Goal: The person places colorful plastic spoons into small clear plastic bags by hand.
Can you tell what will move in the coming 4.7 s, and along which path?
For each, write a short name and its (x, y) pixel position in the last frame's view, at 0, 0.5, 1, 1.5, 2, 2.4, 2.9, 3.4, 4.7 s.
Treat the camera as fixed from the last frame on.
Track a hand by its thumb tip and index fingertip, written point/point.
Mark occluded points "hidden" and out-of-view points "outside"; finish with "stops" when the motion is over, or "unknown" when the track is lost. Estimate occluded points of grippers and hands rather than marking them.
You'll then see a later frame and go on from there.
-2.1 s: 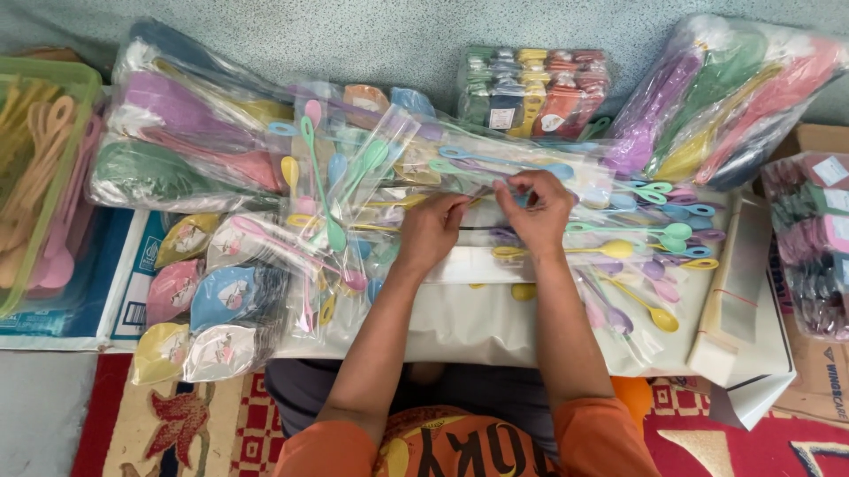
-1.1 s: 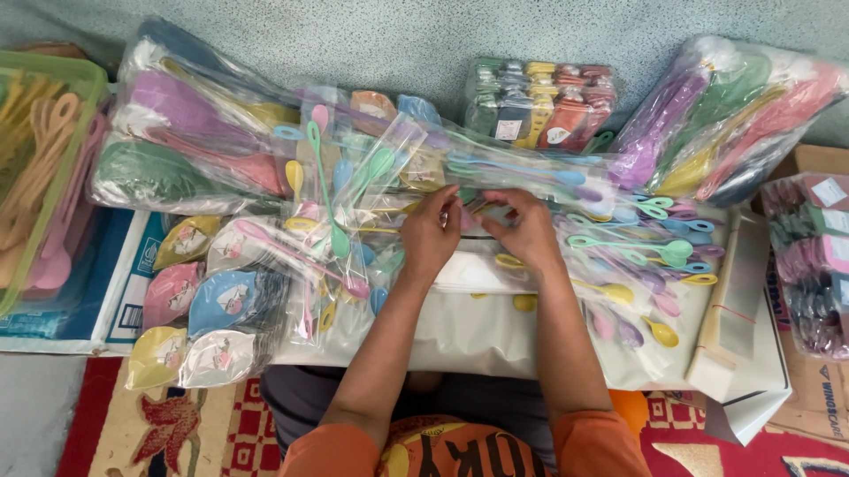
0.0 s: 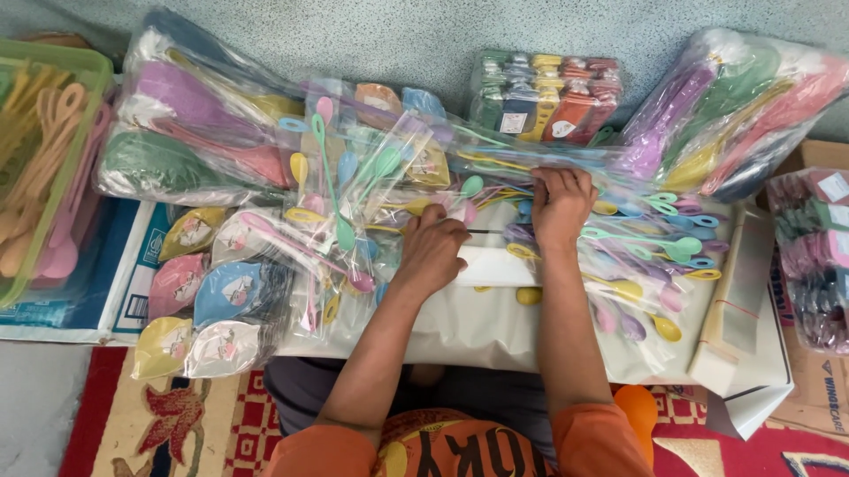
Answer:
bagged blue spoon: hidden hidden hidden hidden hidden (397, 294) (438, 243) (464, 194) (549, 177)
bagged green spoon: hidden hidden (592, 217) (535, 201) (539, 196) (539, 196) hidden hidden hidden
left hand: (463, 265)/(466, 240) (445, 246)/(453, 220) (426, 209)/(434, 195) (452, 251)/(445, 211) (448, 203)/(436, 192) (448, 197)/(438, 192) (450, 243)/(441, 199) (456, 213)/(466, 189) (472, 286)/(476, 263)
right hand: (539, 180)/(535, 170) (498, 203)/(505, 190) (464, 230)/(468, 199) (480, 212)/(484, 201) (445, 257)/(443, 237) (411, 286)/(410, 278) (502, 181)/(507, 179) (504, 197)/(514, 170) (521, 182)/(537, 165)

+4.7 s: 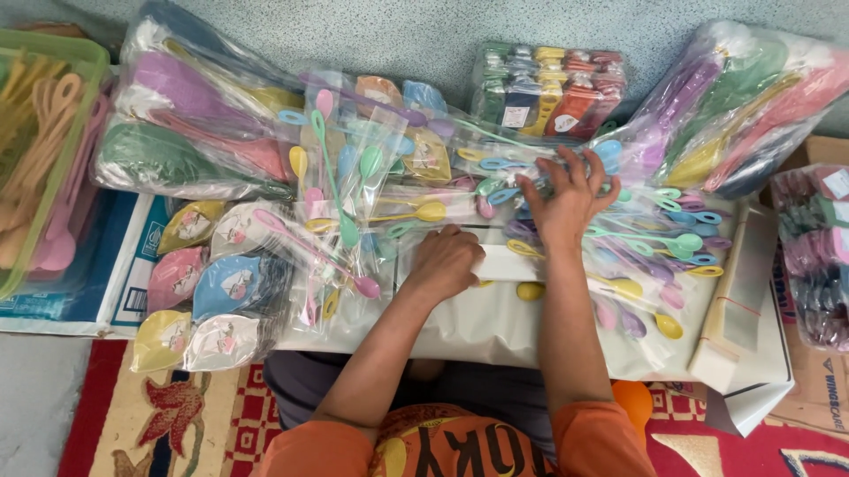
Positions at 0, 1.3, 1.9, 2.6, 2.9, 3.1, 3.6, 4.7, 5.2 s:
bagged blue spoon: (554, 174) (570, 195) stops
bagged yellow spoon: (577, 270) (577, 270) (572, 263) (561, 263) (564, 271) stops
left hand: (475, 282)/(478, 260) (460, 245)/(462, 252) (475, 228)/(464, 225) (504, 279)/(506, 244) (514, 252)/(504, 238) (503, 218)/(499, 194) (493, 210)/(483, 190) (495, 219)/(493, 212) (456, 207)/(470, 207)
right hand: (525, 178)/(541, 161) (483, 267)/(478, 254) (496, 229)/(498, 216) (556, 185)/(556, 178) (535, 182)/(542, 175) (527, 184)/(538, 166) (585, 173)/(593, 159) (513, 208)/(510, 200) (524, 208)/(528, 214)

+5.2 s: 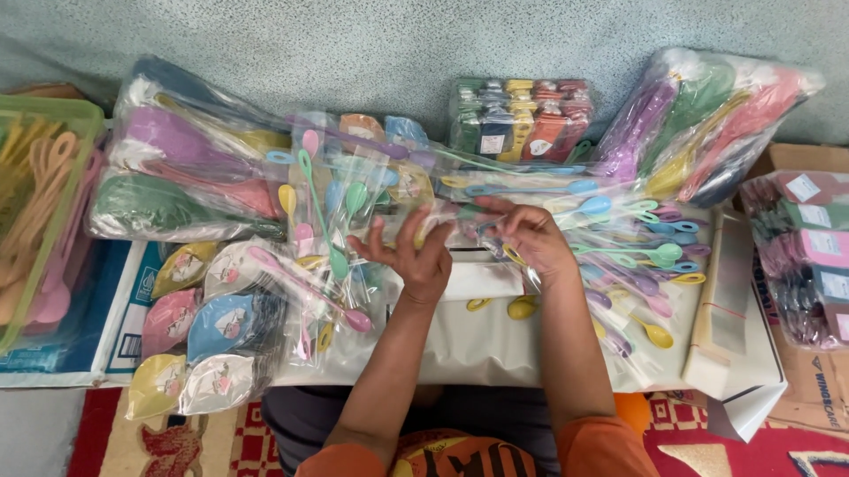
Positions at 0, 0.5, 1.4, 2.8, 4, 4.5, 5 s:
bagged yellow spoon: (553, 288) (546, 288) (544, 291) hidden (544, 168) stops
bagged blue spoon: hidden hidden hidden (552, 260) (541, 246) (535, 254) (560, 216)
left hand: (437, 232)/(451, 231) (476, 245)/(493, 213) (468, 236)/(470, 236) stops
right hand: (504, 228)/(508, 233) (477, 228)/(480, 208) (475, 233)/(461, 215) (511, 266)/(507, 255) (520, 253)/(529, 227) (523, 259)/(512, 243) (545, 217)/(536, 202)

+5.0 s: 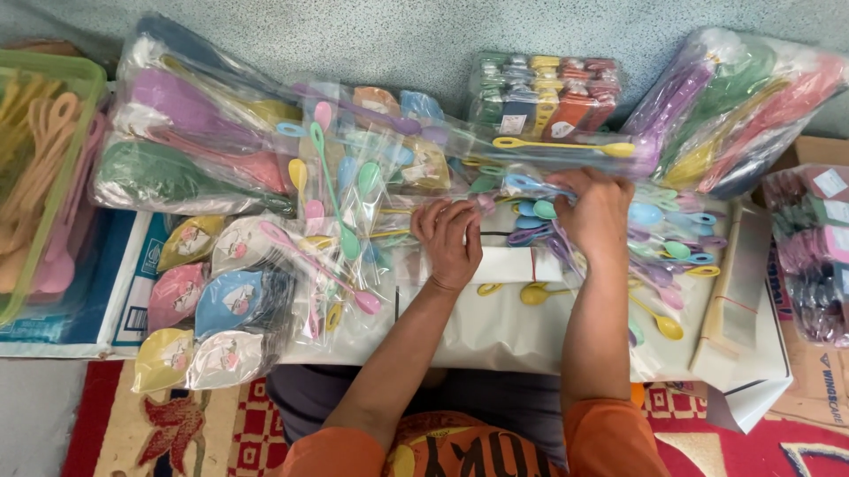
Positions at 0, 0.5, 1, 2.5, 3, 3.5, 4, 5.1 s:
pink long-handled spoon: hidden hidden hidden hidden (501, 228) (500, 228) (500, 228) (511, 201)
empty clear plastic bag: hidden hidden hidden (439, 195) (442, 204) (448, 208) (454, 204) (451, 199)
bagged blue spoon: (584, 197) (564, 151) (568, 156) (539, 171) (539, 171) (539, 171) (539, 171) hidden
left hand: (475, 217)/(477, 217) (475, 218)/(476, 218) (473, 219)/(476, 215) (443, 217)/(442, 208) (444, 217)/(443, 205) (447, 221)/(448, 208) (457, 219)/(460, 210) (469, 218)/(470, 210)
right hand: (559, 200)/(550, 185) (542, 151)/(541, 148) (546, 200)/(539, 155) (480, 218)/(481, 205) (504, 237)/(498, 216) (487, 226)/(480, 209) (493, 241)/(497, 221) (516, 185)/(528, 159)

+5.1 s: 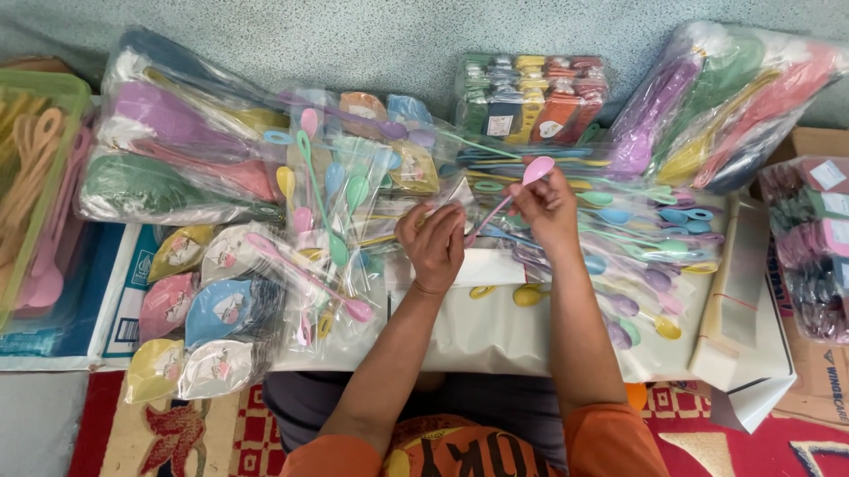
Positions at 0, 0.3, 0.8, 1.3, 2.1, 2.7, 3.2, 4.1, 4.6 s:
pink long-handled spoon: (507, 201) (516, 193) (522, 203) (518, 212) (521, 213) (549, 182) (555, 165) (674, 149) (675, 175)
empty clear plastic bag: (446, 201) (434, 214) (424, 208) (436, 205) (440, 204) (432, 206) (431, 201) (425, 163) (439, 199)
left hand: (464, 220)/(465, 213) (426, 211)/(425, 201) (451, 201)/(464, 190) (472, 209)/(481, 200) (480, 216)/(484, 213) (473, 216)/(478, 209) (475, 206)/(480, 204) (483, 163)/(487, 154) (504, 203)/(501, 196)
right hand: (511, 186)/(522, 160) (514, 182)/(503, 175) (504, 216)/(497, 182) (500, 197)/(492, 177) (492, 205)/(490, 186) (588, 160)/(548, 156) (558, 162)/(547, 153) (628, 150)/(648, 129) (601, 187)/(605, 172)

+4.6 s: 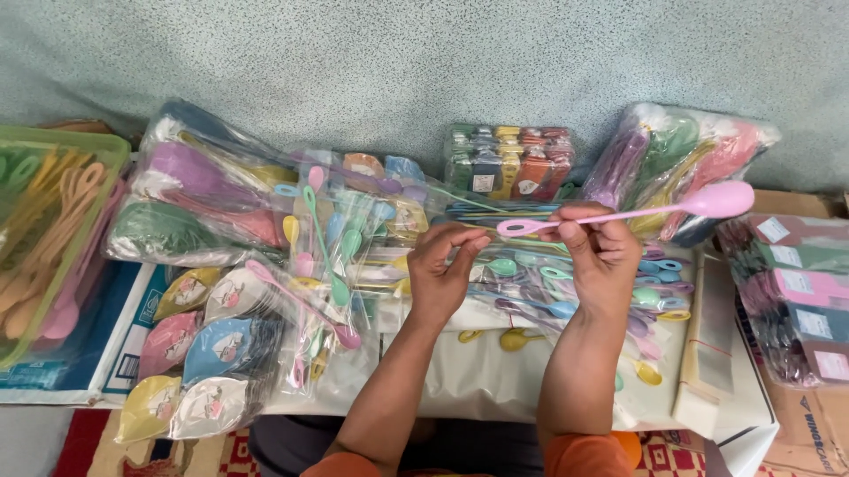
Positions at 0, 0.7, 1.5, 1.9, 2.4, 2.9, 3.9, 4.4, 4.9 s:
pink long-handled spoon: (624, 215) (540, 213) (542, 208) (535, 215) (525, 218) (528, 230) stops
empty clear plastic bag: (431, 233) (433, 244) (412, 223) (414, 231) (404, 200) (422, 236) stops
left hand: (486, 238)/(483, 231) (482, 254)/(477, 247) (447, 217)/(460, 215) (456, 233)/(463, 226) (434, 211)/(445, 200) (460, 237)/(463, 236) (474, 238)/(474, 238) (474, 235)/(467, 243) (470, 234)/(473, 228)
right hand: (566, 224)/(568, 212) (491, 253)/(485, 245) (502, 223)/(499, 210) (501, 217)/(493, 212) (494, 220)/(484, 219) (481, 234)/(482, 226) (480, 235)/(487, 224) stops

